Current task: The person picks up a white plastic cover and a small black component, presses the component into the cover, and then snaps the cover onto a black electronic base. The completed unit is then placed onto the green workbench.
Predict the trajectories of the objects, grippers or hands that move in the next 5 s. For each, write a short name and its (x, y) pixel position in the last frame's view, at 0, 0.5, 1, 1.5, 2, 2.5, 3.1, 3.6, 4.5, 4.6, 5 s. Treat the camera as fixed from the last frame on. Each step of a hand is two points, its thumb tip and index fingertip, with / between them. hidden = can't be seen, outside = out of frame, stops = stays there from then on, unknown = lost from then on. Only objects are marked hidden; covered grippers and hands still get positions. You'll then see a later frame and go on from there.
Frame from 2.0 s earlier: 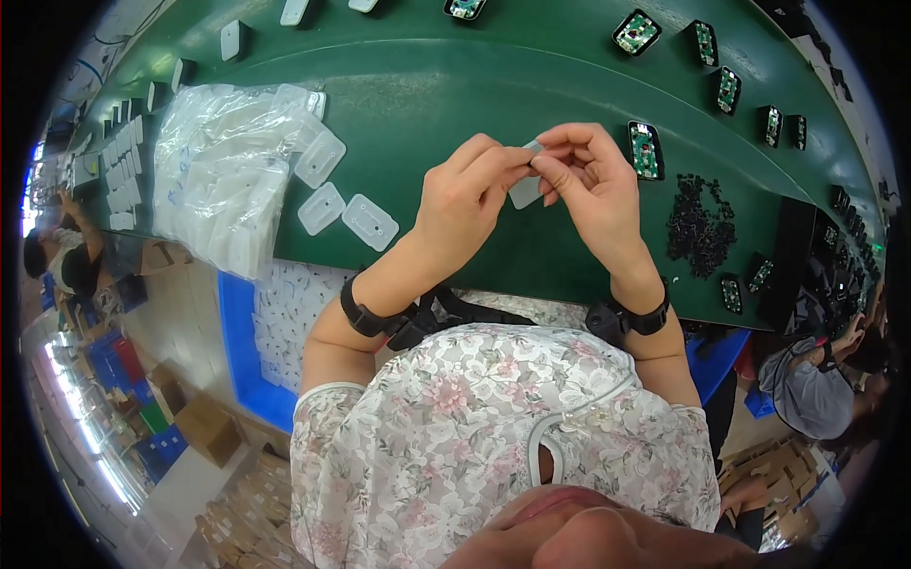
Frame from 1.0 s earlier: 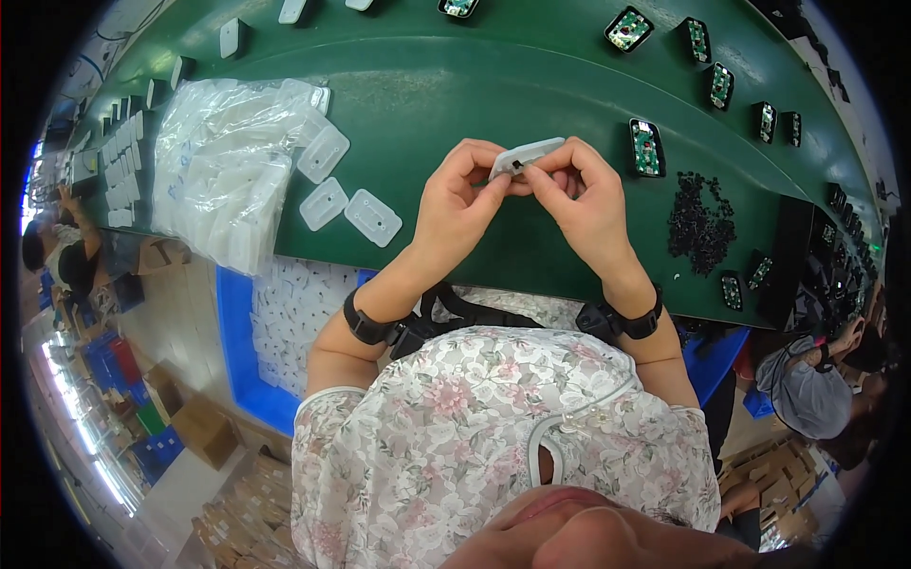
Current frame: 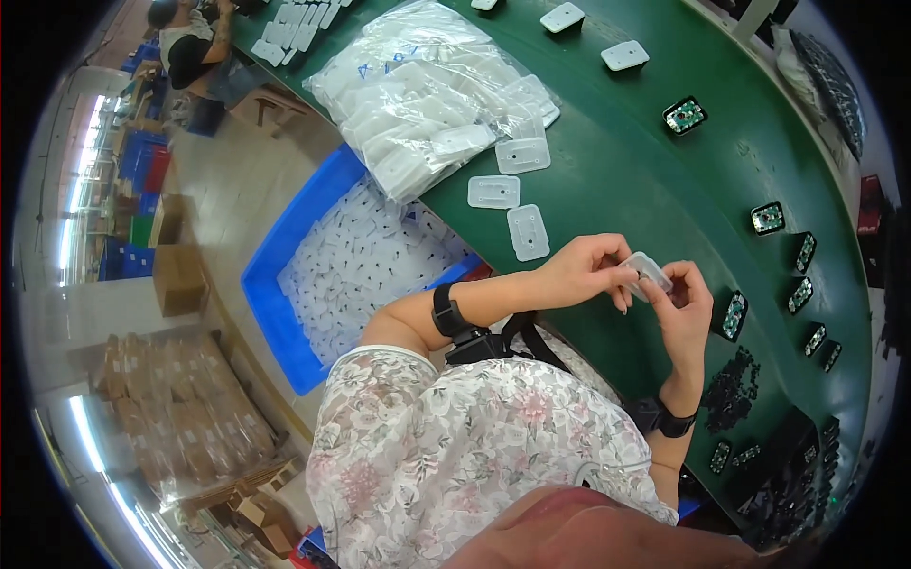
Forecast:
white plastic cover: (646, 276) (613, 213) (627, 210) (638, 232) (645, 227) (654, 222) (682, 150) (670, 105) (682, 98) stops
white plastic cover: (528, 232) (528, 232) (528, 232) (528, 232) (528, 232) (528, 232) (528, 232) (528, 232) (594, 250) (628, 267) (671, 304)
black base with circuit board: (685, 115) (679, 112) (693, 153) (650, 227) (638, 233) (650, 205) hidden hidden (681, 110) stops
small black component: (642, 275) (612, 204) (628, 204) hidden hidden hidden hidden hidden hidden hidden hidden
left hand: (631, 270)/(629, 276) (615, 180)/(613, 179) (626, 232)/(626, 186) (602, 222)/(638, 198) (598, 229)/(637, 218) (636, 210)/(636, 190) (666, 143)/(662, 142) (656, 89)/(636, 95) (585, 251)/(598, 235) (621, 262)/(635, 243) (664, 282)/(679, 271)
right hand: (646, 277)/(659, 275) (686, 111)/(706, 107) (695, 151)/(705, 142) (668, 246)/(672, 215) (652, 252)/(650, 219) (664, 229)/(668, 197) (742, 257)/(761, 234) (725, 372)/(740, 372) (735, 348)/(738, 338) (714, 320)/(721, 303) (687, 290)/(701, 267)

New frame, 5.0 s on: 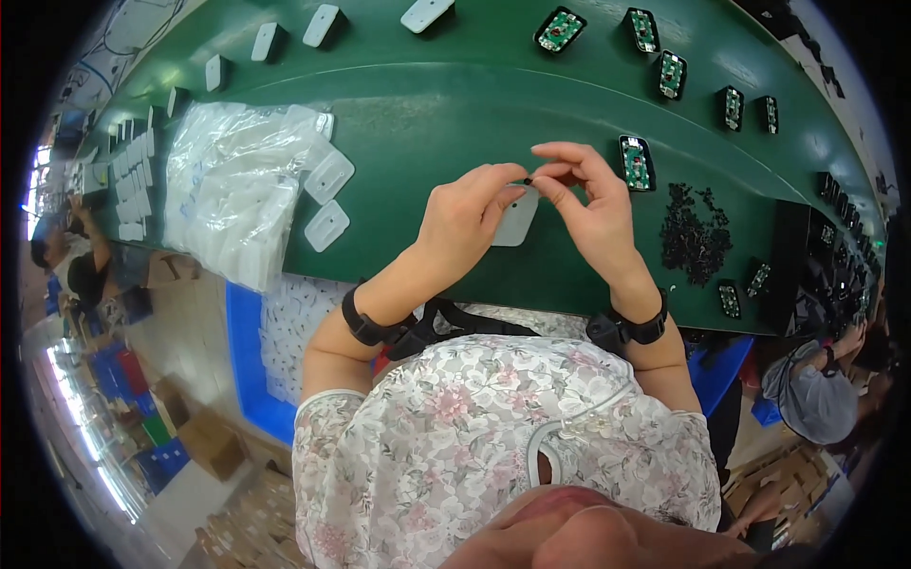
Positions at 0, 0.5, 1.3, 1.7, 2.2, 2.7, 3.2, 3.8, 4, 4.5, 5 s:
white plastic cover: (514, 215) (527, 232) (523, 185) (518, 195) (488, 154) (479, 145) stops
black base with circuit board: (559, 30) (559, 30) (559, 30) (559, 30) (559, 30) (522, 37) (509, 162) (524, 206) (524, 213) (517, 236) (543, 221)
small black component: (528, 181) (525, 192) hidden hidden (477, 154) hidden hidden hidden hidden (481, 144) (481, 144)
left hand: (514, 190)/(520, 169) (514, 195)/(516, 189) (507, 200)/(510, 194) (501, 199)/(505, 199) (457, 144)/(467, 143) (486, 130)/(464, 93) (503, 177)/(495, 113) (514, 210)/(508, 146) (512, 218)/(509, 150) (515, 233)/(518, 163) (498, 193)/(494, 180)
right hand: (543, 180)/(541, 147) (542, 191)/(547, 184) (521, 195)/(529, 199) (522, 203)/(537, 178) (527, 101)/(542, 79) (531, 4)/(537, 18) (531, 163)/(533, 140) (540, 209)/(534, 195) (541, 203)/(537, 190) (537, 212)/(544, 181) (569, 233)/(533, 156)

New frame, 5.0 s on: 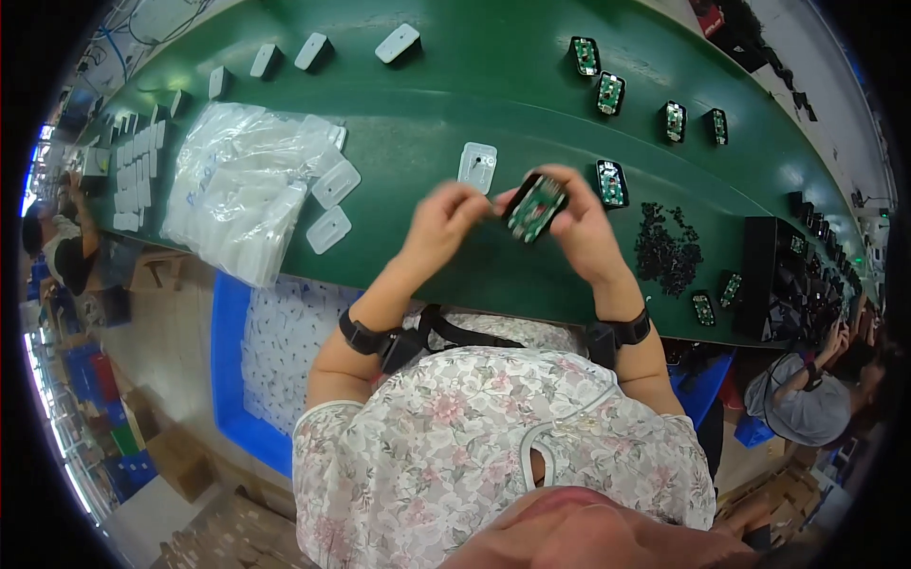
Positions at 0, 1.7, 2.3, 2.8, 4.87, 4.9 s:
white plastic cover: (477, 168) hidden (490, 154) (451, 46) stops
white plastic cover: (336, 184) (336, 184) (336, 184) hidden (519, 186) (518, 187)
black base with circuit board: (535, 208) (478, 168) (487, 139) (457, 58) stops
left hand: (490, 208)/(486, 197) (457, 187)/(465, 154) (473, 155)/(471, 145) (444, 43)/(439, 58) (510, 201)/(525, 192) (509, 200)/(524, 190)
right hand: (554, 232)/(523, 171) (493, 169)/(481, 142) (502, 158)/(497, 130) (663, 208)/(672, 197) (535, 203)/(537, 193) (534, 204)/(536, 195)

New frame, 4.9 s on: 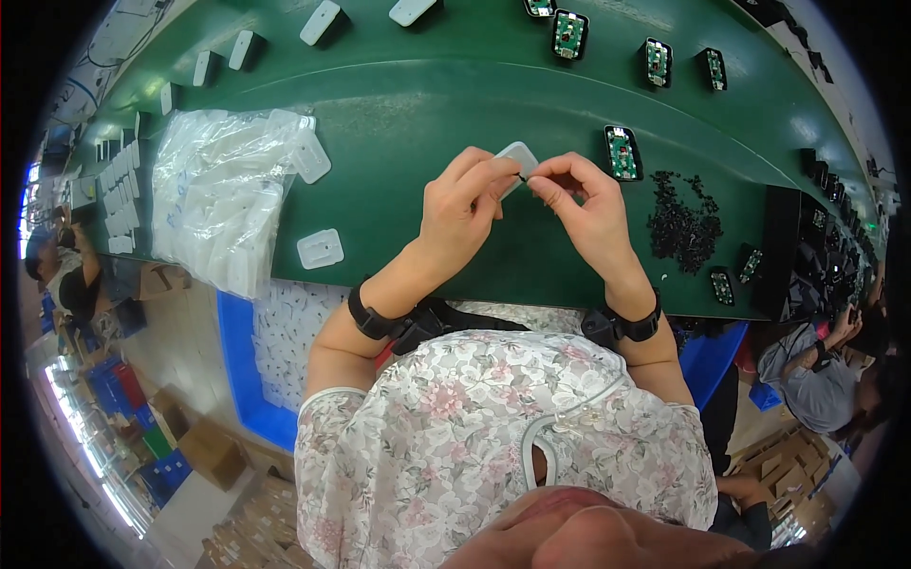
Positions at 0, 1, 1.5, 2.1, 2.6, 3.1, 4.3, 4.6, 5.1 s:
white plastic cover: (512, 166) (498, 170) (502, 174) (509, 190) (451, 150) (442, 161) hidden hidden (487, 157)
black base with circuit board: (538, 6) (538, 6) (538, 6) (538, 6) (538, 6) outside (452, 169) (468, 159) (480, 140)
small black component: (522, 178) (501, 188) hidden hidden (445, 146) (442, 156) hidden hidden hidden
left hand: (504, 179)/(520, 168) (495, 196)/(494, 174) (492, 188)/(497, 180) (495, 199)/(500, 192) (424, 138)/(427, 131) (465, 183)/(428, 134) (433, 198)/(455, 160) (455, 177)/(456, 138) (478, 159)/(473, 137)
right hand: (533, 182)/(535, 171) (520, 194)/(522, 191) (510, 191)/(523, 187) (513, 201)/(525, 180) (501, 66)/(514, 51) outside (497, 188)/(478, 158) (495, 160)/(479, 122) (501, 158)/(499, 117)

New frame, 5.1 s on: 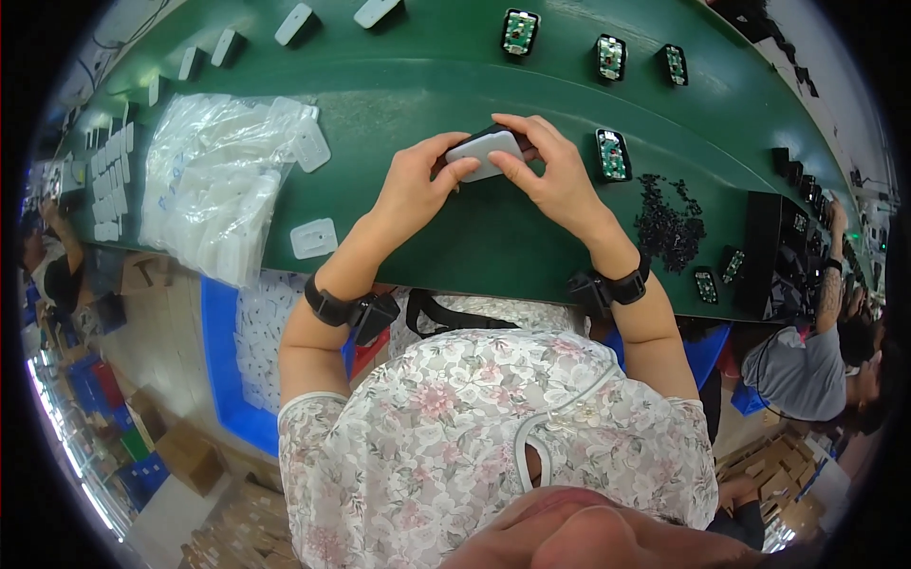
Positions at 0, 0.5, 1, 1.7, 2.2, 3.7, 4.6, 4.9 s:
white plastic cover: (484, 155) (443, 20) (407, 28) stops
white plastic cover: (313, 238) (313, 238) (313, 238) (334, 218) (494, 185) (507, 168) (492, 175) (442, 168)
black base with circuit board: (480, 137) (449, 35) (422, 28) stops
small black component: hidden hidden hidden hidden hidden (501, 179) (484, 177) (436, 163)
left hand: (473, 159)/(469, 138) (435, 21)/(431, 34) (331, 37)/(325, 48) (342, 219)/(336, 195) (485, 180)/(479, 173) (493, 186)/(498, 178) (465, 177)/(479, 174) (419, 145)/(428, 146)
right hand: (496, 158)/(496, 119) (680, 187)/(695, 175) (673, 212)/(680, 210) (688, 204)/(693, 202) (692, 184)/(686, 190) (516, 183)/(525, 181) (493, 179)/(505, 168) (474, 57)/(494, 41)

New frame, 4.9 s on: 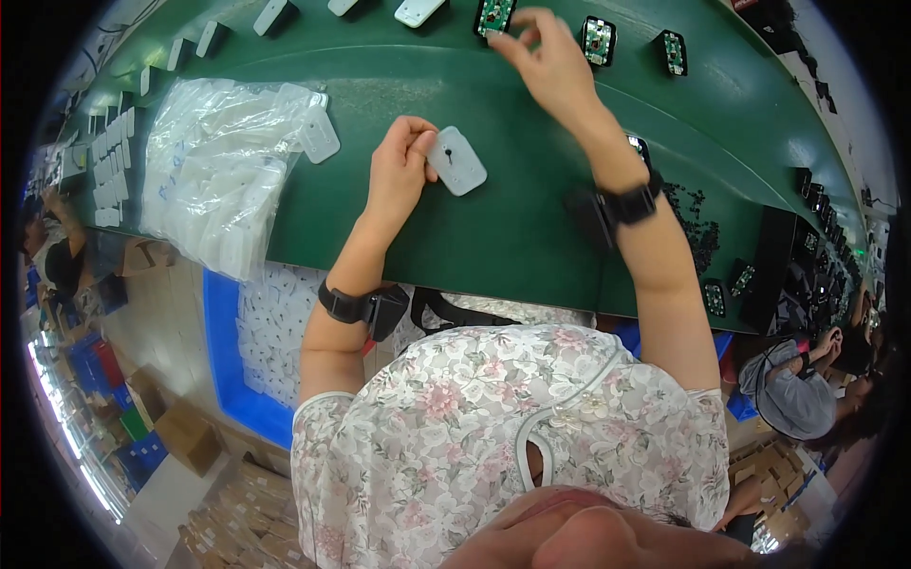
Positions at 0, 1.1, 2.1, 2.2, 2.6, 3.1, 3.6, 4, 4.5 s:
white plastic cover: (455, 161) (484, 164) (489, 180) (492, 154) (502, 144) (524, 143) (465, 13) (443, 0) (460, 7)
black base with circuit board: (495, 16) (561, 187) (488, 160) (492, 139) (504, 126) (520, 122) (500, 77) (485, 48) (469, 18)
small black component: (448, 154) (490, 162) hidden hidden hidden hidden hidden hidden hidden
left hand: (431, 134)/(440, 135) (455, 172)/(472, 139) (466, 179)/(476, 141) (473, 159)/(472, 122) (482, 142)/(481, 126) (506, 136)/(501, 128) (437, 12)/(439, 27) (425, 1)/(411, 19) (321, 123)/(298, 115)
right hand: (493, 45)/(514, 29) (571, 196)/(574, 161) (501, 166)/(491, 139) (503, 142)/(495, 118) (511, 148)/(522, 105) (540, 149)/(536, 107) (650, 165)/(673, 148) (667, 224)/(682, 221) (687, 207)/(690, 214)

